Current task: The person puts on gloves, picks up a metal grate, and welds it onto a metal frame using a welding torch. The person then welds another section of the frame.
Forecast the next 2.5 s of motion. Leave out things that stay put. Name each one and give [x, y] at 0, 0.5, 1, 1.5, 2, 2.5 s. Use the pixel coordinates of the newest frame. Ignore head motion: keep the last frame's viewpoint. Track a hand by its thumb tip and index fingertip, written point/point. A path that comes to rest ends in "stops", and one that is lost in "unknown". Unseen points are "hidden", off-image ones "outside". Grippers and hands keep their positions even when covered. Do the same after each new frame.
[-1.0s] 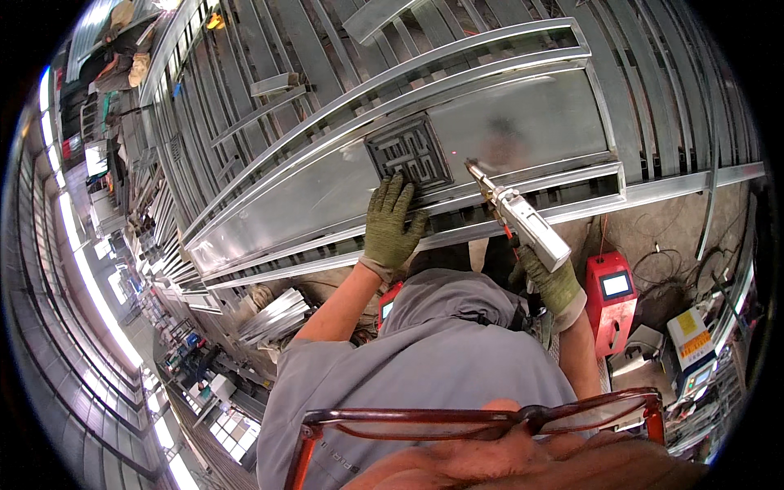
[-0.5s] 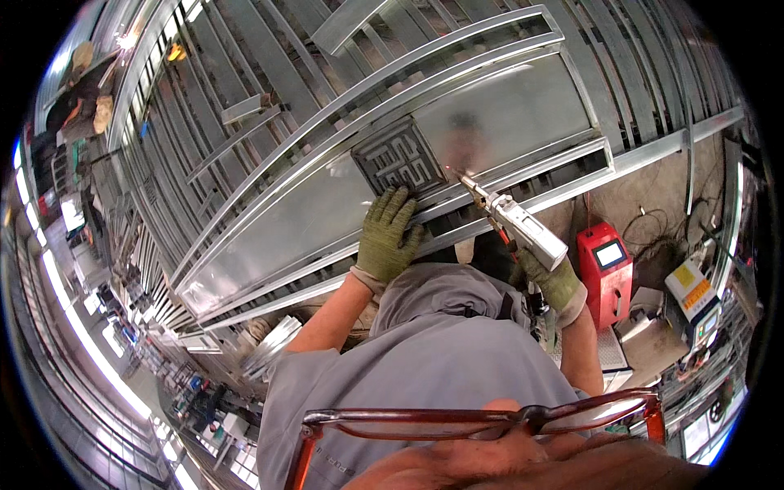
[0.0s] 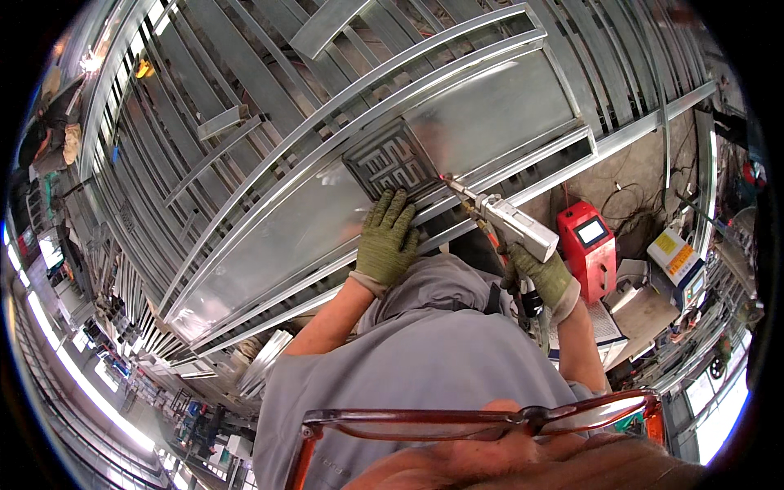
silver handheld welding torch: [512, 223] [509, 216] [507, 223] [512, 217] [507, 188] [525, 173]
right hand: [511, 251]/[506, 241] [509, 245]/[506, 234] [501, 254]/[501, 236] [507, 248]/[509, 239] [515, 217]/[514, 206] [539, 198]/[530, 187]

